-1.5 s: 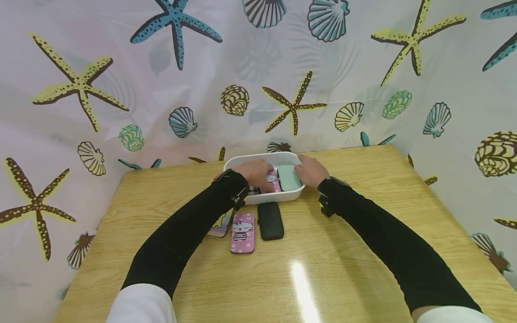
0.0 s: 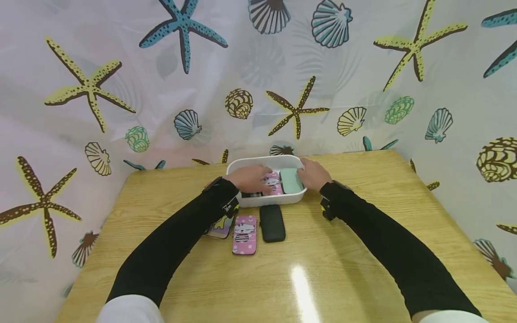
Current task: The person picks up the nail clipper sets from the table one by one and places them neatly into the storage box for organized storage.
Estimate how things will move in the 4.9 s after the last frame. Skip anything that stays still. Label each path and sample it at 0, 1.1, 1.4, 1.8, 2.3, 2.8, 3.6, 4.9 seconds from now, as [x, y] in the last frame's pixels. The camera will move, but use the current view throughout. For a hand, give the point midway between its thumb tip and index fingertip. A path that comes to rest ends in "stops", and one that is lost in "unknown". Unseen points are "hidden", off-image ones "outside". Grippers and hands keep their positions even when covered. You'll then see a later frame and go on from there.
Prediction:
black nail clipper case: [272, 223] [272, 223] [275, 222] [277, 224] [278, 229] [279, 226] [252, 178] [255, 185]
left hand: [273, 180] [272, 222] [280, 224] [280, 225] [281, 229] [283, 224] [257, 177] [259, 185]

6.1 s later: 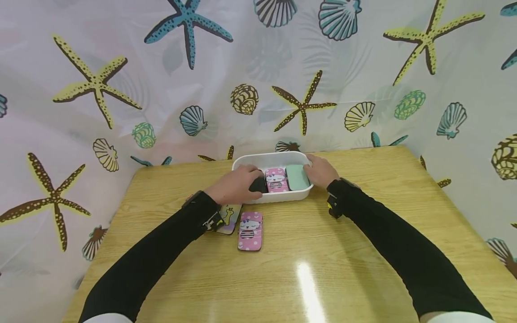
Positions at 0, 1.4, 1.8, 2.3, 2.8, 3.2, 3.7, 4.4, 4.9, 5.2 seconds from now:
pink polka-dot cartoon case: [250, 231] [265, 229] [274, 215] [285, 188] [294, 175] [300, 176] stops
left hand: [264, 185] [271, 225] [279, 210] [289, 184] [295, 172] [300, 174] [305, 177] [306, 177] [307, 175] [307, 173]

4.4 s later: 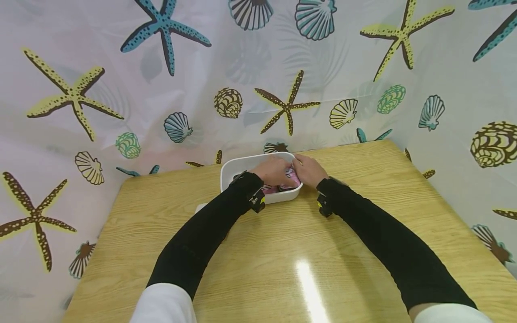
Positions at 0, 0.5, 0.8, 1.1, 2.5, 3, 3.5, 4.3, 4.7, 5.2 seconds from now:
pastel giraffe case: [219, 229] [219, 229] [219, 229] [219, 229] [221, 224] [223, 225] [222, 226] [229, 228] [236, 215] [254, 184]
left hand: [294, 177] [295, 175] [295, 173] [287, 171] [232, 211] [234, 221] [232, 221] [242, 222] [247, 213] [261, 184]

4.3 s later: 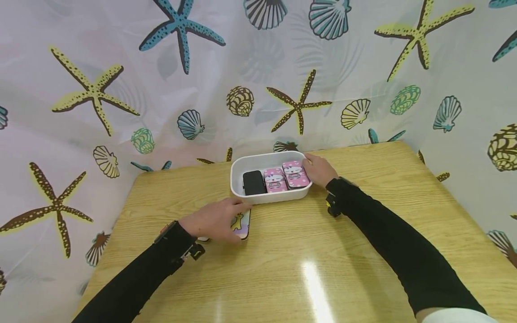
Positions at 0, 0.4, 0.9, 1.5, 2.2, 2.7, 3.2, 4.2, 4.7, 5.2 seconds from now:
pastel giraffe case: [240, 223] [247, 211] [264, 181] [274, 174] [278, 176] [279, 178] [279, 178] [274, 179] stops
left hand: [251, 219] [257, 210] [271, 182] [280, 175] [284, 176] [285, 176] [285, 177] [259, 178] [232, 202] [224, 221]

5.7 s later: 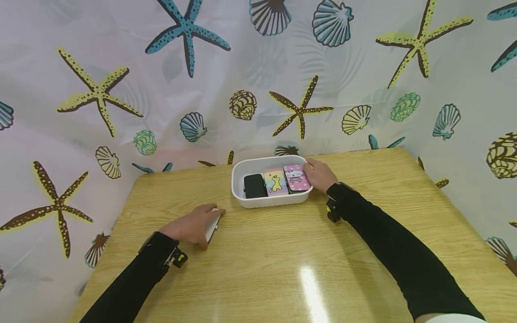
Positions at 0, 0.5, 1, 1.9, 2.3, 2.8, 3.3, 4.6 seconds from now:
white nail clipper case: [212, 227] [214, 225] [218, 217] [244, 184] [255, 178] [257, 180] stops
left hand: [220, 225] [223, 221] [229, 213] [253, 181] [262, 175] [264, 179] stops

